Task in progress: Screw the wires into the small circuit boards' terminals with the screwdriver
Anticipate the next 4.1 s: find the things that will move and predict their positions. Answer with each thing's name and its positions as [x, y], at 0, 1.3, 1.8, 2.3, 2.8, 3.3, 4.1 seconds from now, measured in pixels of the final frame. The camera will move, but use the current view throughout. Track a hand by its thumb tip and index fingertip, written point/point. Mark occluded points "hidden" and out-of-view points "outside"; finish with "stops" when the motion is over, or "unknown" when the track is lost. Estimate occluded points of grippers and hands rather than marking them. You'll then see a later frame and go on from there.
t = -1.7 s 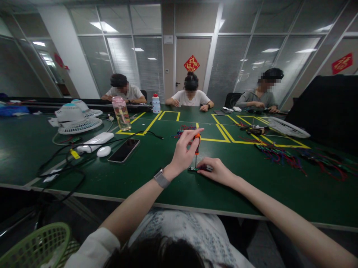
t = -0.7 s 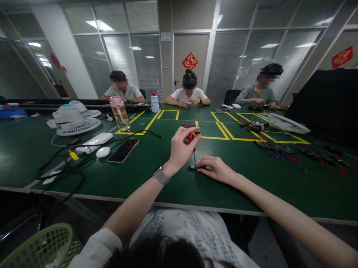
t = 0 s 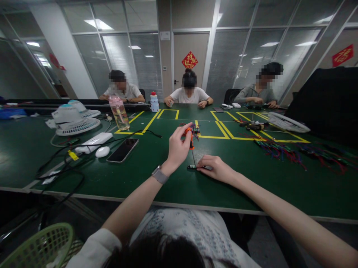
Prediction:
orange and black screwdriver: [191, 143] [191, 158] [190, 144] [191, 159] [192, 161] [189, 157] [185, 157]
left hand: [191, 131]/[193, 124] [192, 167]/[196, 164] [199, 143]/[199, 144] [191, 168]/[193, 166] [192, 168]/[194, 165] [191, 166]/[192, 161] [188, 168]/[188, 162]
right hand: [198, 169]/[197, 171] [199, 168]/[195, 169] [198, 168]/[196, 170] [198, 167]/[197, 169] [199, 167]/[196, 170] [206, 157]/[203, 158] [214, 155]/[213, 156]

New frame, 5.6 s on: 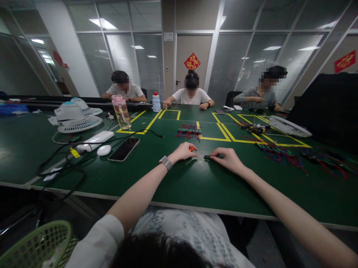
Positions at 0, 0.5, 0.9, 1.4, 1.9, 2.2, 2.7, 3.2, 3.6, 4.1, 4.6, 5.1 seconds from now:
small circuit board with wires: [209, 157] [226, 149] [250, 145] [251, 144] hidden hidden hidden hidden hidden hidden hidden hidden
right hand: [211, 157]/[210, 158] [229, 150]/[228, 151] [249, 145]/[250, 148] [249, 145]/[249, 147] [251, 145]/[250, 147] [253, 145]/[252, 145] [256, 145]/[256, 146] [256, 143]/[259, 146] [257, 145]/[259, 146] [259, 145]/[260, 145] [230, 139]/[230, 133] [206, 142]/[208, 131]

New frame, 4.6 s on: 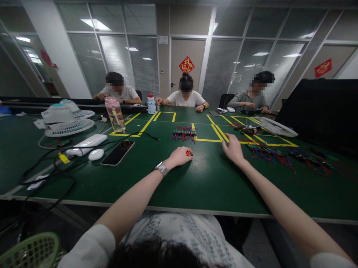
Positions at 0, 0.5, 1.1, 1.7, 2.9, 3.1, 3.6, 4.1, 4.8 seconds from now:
orange and black screwdriver: [189, 153] [190, 154] [189, 153] [192, 154] [182, 139] [183, 140] [186, 142] [186, 142] [190, 142]
small circuit board with wires: hidden [194, 134] [193, 135] [211, 146] [187, 163] stops
left hand: [193, 158]/[194, 156] [194, 158]/[194, 156] [193, 158]/[194, 155] [194, 158]/[194, 155] [186, 131]/[183, 127] [186, 132]/[185, 128] [190, 135]/[188, 131] [191, 135]/[189, 131] [192, 135]/[196, 131]
right hand: [224, 141]/[224, 135] [201, 144]/[203, 133] [197, 138]/[194, 133] [214, 147]/[208, 146] [190, 165]/[188, 164] stops

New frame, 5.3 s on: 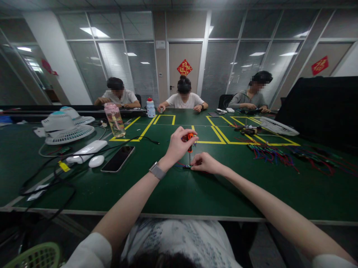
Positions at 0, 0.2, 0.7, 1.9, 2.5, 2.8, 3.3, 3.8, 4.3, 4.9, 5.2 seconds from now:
left hand: [197, 138]/[196, 135] [191, 131]/[196, 132] [188, 133]/[194, 132] [194, 137]/[196, 134] stops
right hand: [191, 169]/[191, 167] [191, 169]/[190, 168] [190, 168]/[190, 168] [190, 168]/[190, 168] [191, 168]/[190, 168] [191, 168]/[191, 167] [221, 135]/[221, 137] [253, 132]/[280, 139] [249, 140]/[274, 147] stops

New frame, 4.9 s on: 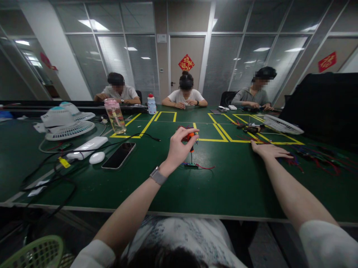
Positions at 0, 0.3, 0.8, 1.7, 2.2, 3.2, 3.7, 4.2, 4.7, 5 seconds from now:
bunch of circuit boards with red and blue wires: [277, 154] [277, 155] [276, 153] [265, 147] [265, 146] stops
right hand: [253, 140]/[278, 148] [254, 141]/[276, 147] [254, 140]/[276, 146] [246, 135]/[266, 140] [246, 134]/[266, 140] [247, 133]/[268, 138] [249, 133]/[268, 138] [250, 132]/[268, 136] [222, 139]/[219, 139] [194, 169]/[191, 163]

